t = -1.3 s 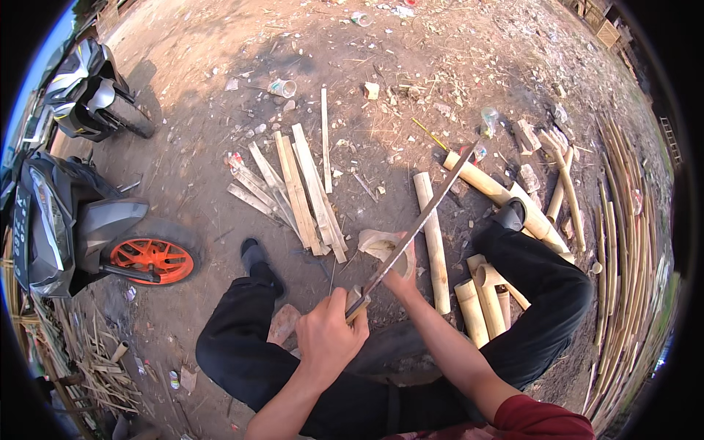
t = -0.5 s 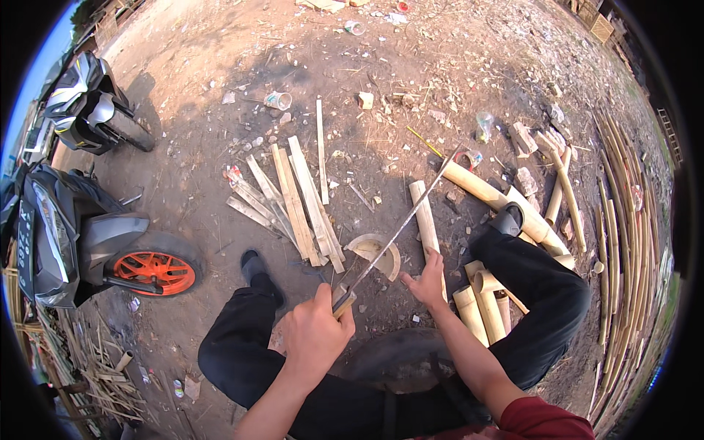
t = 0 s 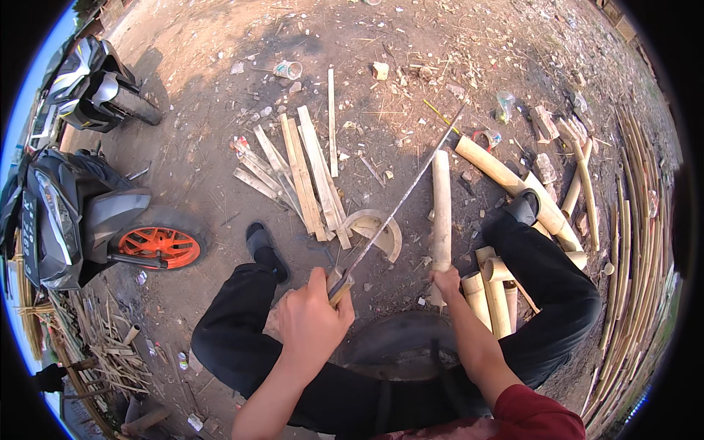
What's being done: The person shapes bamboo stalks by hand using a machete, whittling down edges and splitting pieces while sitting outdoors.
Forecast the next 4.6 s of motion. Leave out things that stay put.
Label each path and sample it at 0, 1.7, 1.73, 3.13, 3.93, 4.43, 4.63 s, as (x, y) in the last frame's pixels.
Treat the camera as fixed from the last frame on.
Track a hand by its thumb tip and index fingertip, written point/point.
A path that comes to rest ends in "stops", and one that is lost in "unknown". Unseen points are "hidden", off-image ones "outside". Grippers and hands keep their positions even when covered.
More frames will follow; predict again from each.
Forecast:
machete with wooden handle: (391, 218) (397, 188) (387, 188) (372, 191) (370, 206) (386, 210) (377, 212)
thick round bamboo pole: (442, 225) (573, 158) (668, 174) (630, 149) hidden (444, 118) hidden
split bamboo section: (375, 229) (385, 220) (370, 223) (360, 209) (376, 203) (391, 203) (381, 200)
left hand: (343, 288)/(326, 288) (346, 243)/(339, 229) (342, 246)/(334, 231) (333, 244)/(328, 233) (350, 242)/(341, 233) (357, 243)/(355, 236) (353, 244)/(350, 236)
right hand: (433, 277)/(442, 270) (536, 273)/(546, 224) (569, 262)/(578, 212) (541, 249)/(555, 201) (618, 227)/(629, 202) (467, 240)/(480, 207) (544, 200)/(557, 172)

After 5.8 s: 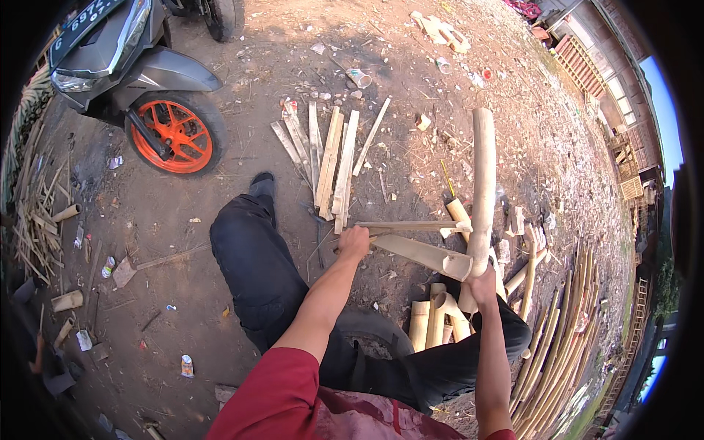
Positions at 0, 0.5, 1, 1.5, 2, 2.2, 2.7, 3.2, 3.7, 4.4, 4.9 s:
machete with wooden handle: (394, 230) (342, 175) (346, 227) (353, 148) (415, 240) (408, 230) (411, 238) (414, 233) (413, 203) (422, 199) (416, 193)
thick round bamboo pole: (483, 203) (432, 241) (424, 240) (416, 259) (416, 259) (416, 259) (416, 259) (416, 259) (408, 256) (613, 203) (462, 212)
split bamboo section: (420, 251) (405, 261) (341, 267) (340, 251) (378, 236) (373, 237) (377, 241) (378, 241) (397, 213) (407, 214) (396, 214)
wide curved bamboo strip: (412, 225) (319, 154) (323, 146) stops
left hand: (361, 243)/(361, 241) (334, 207)/(330, 211) (339, 254)/(333, 254) (335, 204)/(325, 206) (354, 262)/(345, 263) (355, 261)/(345, 261) (354, 262)/(346, 260) (359, 258)/(351, 254) (369, 230)/(359, 220) (385, 218)/(376, 209) (377, 213)/(375, 206)
right hand: (463, 278)/(466, 264) (420, 288)/(419, 280) (407, 281)/(422, 277) (348, 265)/(348, 258) (381, 246)/(386, 238) (380, 247)/(384, 238) (384, 251)/(387, 237) (380, 251)/(387, 235) (382, 300)/(404, 300) (563, 223)/(567, 217) (452, 291)/(461, 273)

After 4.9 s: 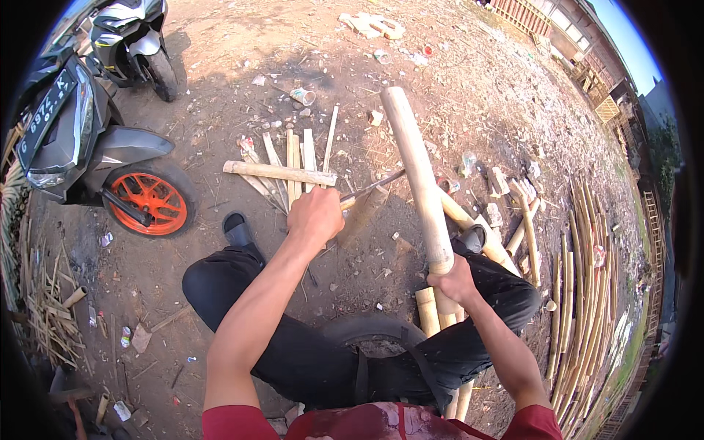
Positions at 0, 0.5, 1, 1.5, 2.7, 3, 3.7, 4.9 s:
machete with wooden handle: (368, 189) (379, 183) (369, 187) (367, 187) (333, 206) (338, 206) (325, 227) (311, 177)
thick round bamboo pole: (425, 192) (638, 171) (519, 132) (445, 147) (390, 199) (433, 123) (379, 238) (431, 190)
split bamboo section: (361, 214) (363, 215) (361, 210) (366, 208) (365, 214) (376, 216) (361, 226) (403, 307)
left hand: (337, 220)/(334, 213) (332, 221)/(327, 215) (333, 213)/(328, 206) (329, 220)/(324, 215) (309, 237)/(303, 234) (316, 237)/(308, 233) (301, 249)/(295, 247) (302, 211)/(297, 210)
right hand: (435, 273)/(442, 251) (567, 183)/(574, 160) (488, 200)/(495, 183) (447, 239)/(455, 221) (409, 271)/(420, 254) (426, 242)/(438, 228) (396, 284)/(402, 270) (434, 248)/(443, 230)

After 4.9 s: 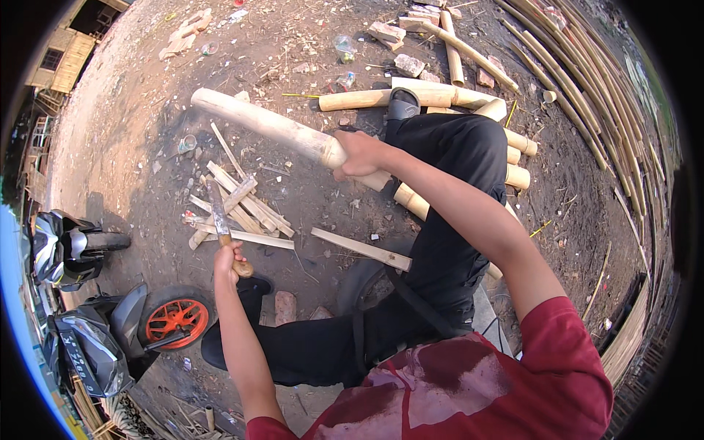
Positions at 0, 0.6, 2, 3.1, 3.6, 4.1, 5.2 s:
machete with wooden handle: (220, 218) (225, 232) (168, 262) (200, 205) (230, 227) (249, 228) (263, 217)
thick round bamboo pole: (292, 132) (279, 189) stops
split bamboo section: (361, 249) (343, 248) (238, 222) stops
wide curved bamboo strip: (225, 209) (225, 209) (217, 179) (237, 207) (258, 220) (265, 230) (258, 224)
left hand: (239, 244)/(236, 247) (246, 262)/(243, 267) (207, 274)/(205, 281) (222, 245)/(225, 258) (239, 270)/(235, 285) (251, 279)/(244, 292) (266, 282)/(252, 294)
right hand: (337, 178)/(337, 150) (362, 257)/(359, 236) (286, 215)/(288, 194) (256, 215)/(256, 206) (275, 226)/(272, 215) (280, 234)/(273, 223) (293, 238)/(280, 200)

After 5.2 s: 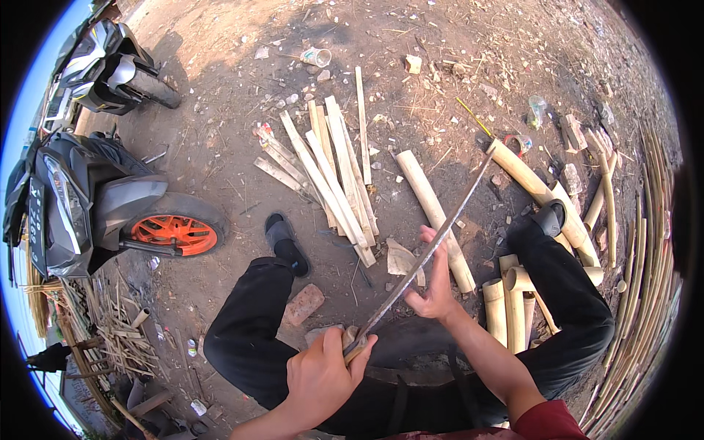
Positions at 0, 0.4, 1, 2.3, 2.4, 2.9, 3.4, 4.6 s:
machete with wooden handle: (420, 262) (418, 268) (406, 254) (392, 262) (391, 264) (382, 270) (380, 278) (406, 274)
thick round bamboo pole: (435, 218) (435, 218) (435, 218) hidden hidden (456, 135) (475, 150) (480, 187)
wide curved bamboo strip: (404, 261) (398, 265) (393, 259) (405, 275) (404, 274) (402, 280) (394, 283) (386, 285)
left hand: (373, 345)/(340, 344) (366, 350)/(335, 345) (360, 335)/(328, 341) (340, 324)/(324, 313) (340, 325)/(324, 314) (357, 333)/(334, 323) (354, 347)/(331, 337) (368, 345)/(343, 328)
right hand: (405, 282)/(427, 235) (402, 273)/(411, 258) (409, 270)/(429, 234) (569, 334)/(590, 288) (545, 333)/(564, 294) (415, 271)/(431, 252) (404, 280)/(420, 265) (403, 292)/(418, 276)

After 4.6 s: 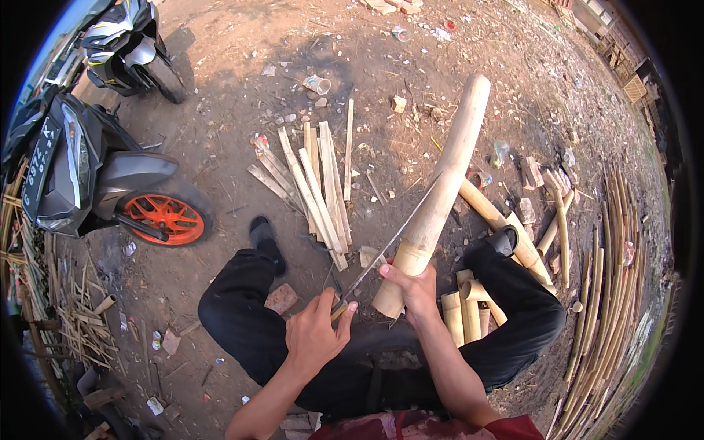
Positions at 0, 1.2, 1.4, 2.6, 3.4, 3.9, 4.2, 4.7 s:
machete with wooden handle: (385, 251) (367, 208) (375, 206) (371, 226) (371, 229) (367, 229) (378, 232) (366, 252)
thick round bamboo pole: (440, 198) hidden hidden (619, 184) (422, 227) (564, 188) (433, 226) (416, 268)
wide curved bamboo strip: (370, 258) (368, 243) (369, 245) (368, 234) (383, 227) (377, 223) (395, 221) (384, 230)
left hand: (354, 307)/(333, 294) (322, 249)/(320, 240) (324, 250)/(323, 238) (330, 265)/(325, 254) (351, 259)/(350, 250) (346, 260)/(348, 253) (356, 256)/(358, 253) (350, 259)/(348, 257)

